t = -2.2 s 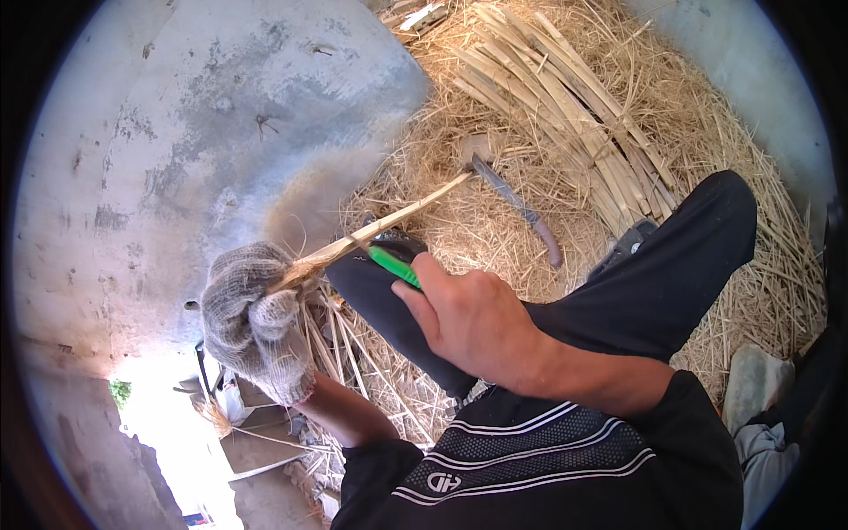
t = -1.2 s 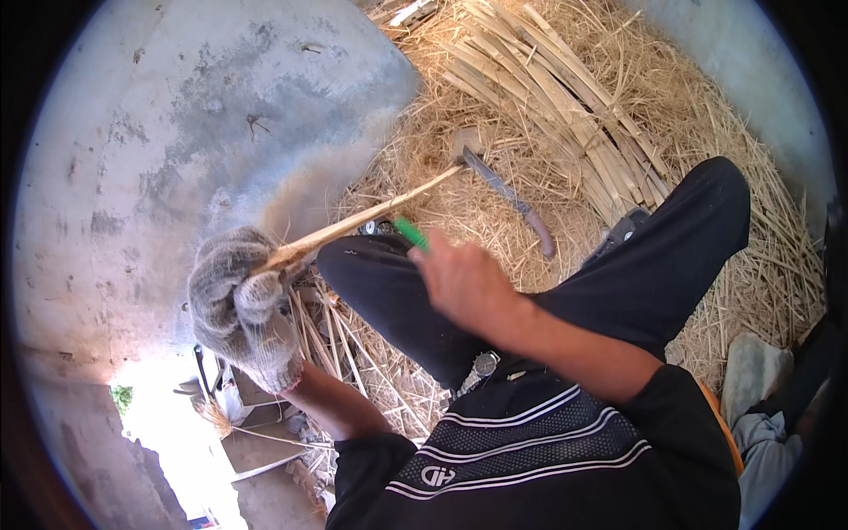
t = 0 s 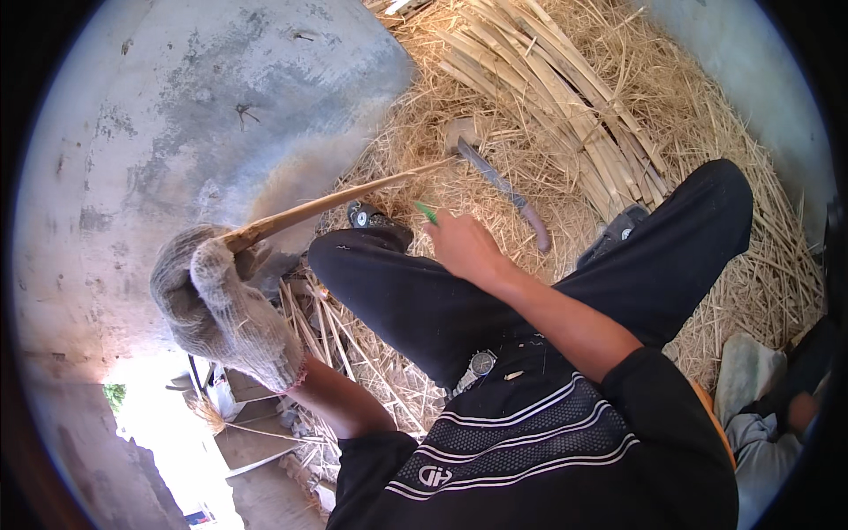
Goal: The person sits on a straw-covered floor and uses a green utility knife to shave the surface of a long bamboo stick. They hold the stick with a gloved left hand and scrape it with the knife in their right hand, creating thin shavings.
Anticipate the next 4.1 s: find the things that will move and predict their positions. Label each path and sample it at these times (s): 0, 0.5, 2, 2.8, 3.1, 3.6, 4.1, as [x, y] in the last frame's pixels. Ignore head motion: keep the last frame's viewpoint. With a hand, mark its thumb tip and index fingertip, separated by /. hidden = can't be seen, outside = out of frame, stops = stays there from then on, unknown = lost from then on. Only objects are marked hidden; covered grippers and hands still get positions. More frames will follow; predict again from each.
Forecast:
long bamboo stick: [339, 197] [336, 187] [320, 202] [323, 193] [314, 202] [303, 194] [310, 198]
green utility knife: [428, 213] [420, 195] [373, 210] [438, 180] [400, 189] [364, 195] [402, 191]
left hand: [192, 244]/[198, 234] [181, 239]/[195, 250] [179, 269]/[193, 274] [172, 261]/[184, 264] [166, 277]/[185, 273] [156, 263]/[171, 254] [166, 263]/[179, 256]
right hand: [435, 224]/[450, 222] [419, 213]/[432, 207] [394, 215]/[410, 215] [430, 191]/[442, 188] [399, 210]/[415, 209] [370, 211]/[386, 207] [400, 206]/[412, 201]

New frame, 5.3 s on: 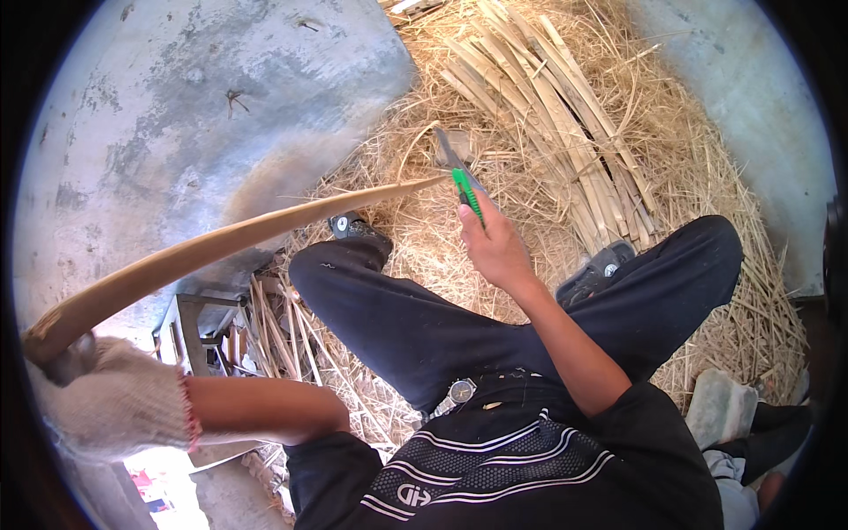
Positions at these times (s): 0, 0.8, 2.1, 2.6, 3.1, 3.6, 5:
long bamboo stick: [238, 236] [263, 242] [273, 256] [288, 286] [271, 253] [279, 240] [292, 265]
green utility knife: [466, 193] [438, 233] [435, 240] [443, 243] [447, 233] [434, 233] [459, 213]
left hand: [59, 317]/[47, 327] [76, 299]/[64, 287] [57, 319]/[77, 299] [75, 334]/[83, 334] [64, 311]/[79, 293] [62, 281]/[76, 262] [72, 314]/[73, 286]
right hand: [462, 209]/[460, 203] [440, 253]/[451, 249] [431, 255]/[446, 256] [442, 255]/[456, 259] [448, 245]/[458, 249] [442, 248]/[453, 247] [462, 231]/[470, 229]

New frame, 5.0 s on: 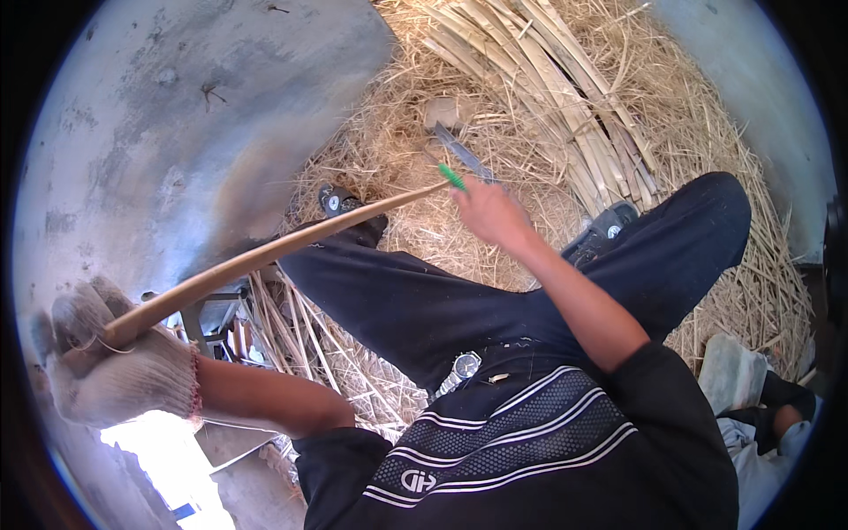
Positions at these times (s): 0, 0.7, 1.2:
long bamboo stick: [276, 249] [275, 278] [270, 289]
green utility knife: [453, 179] [378, 256] [376, 247]
left hand: [62, 334]/[61, 305] [87, 383]/[107, 385] [67, 366]/[101, 383]
right hand: [457, 198]/[466, 195] [389, 280]/[409, 274] [393, 271]/[411, 263]

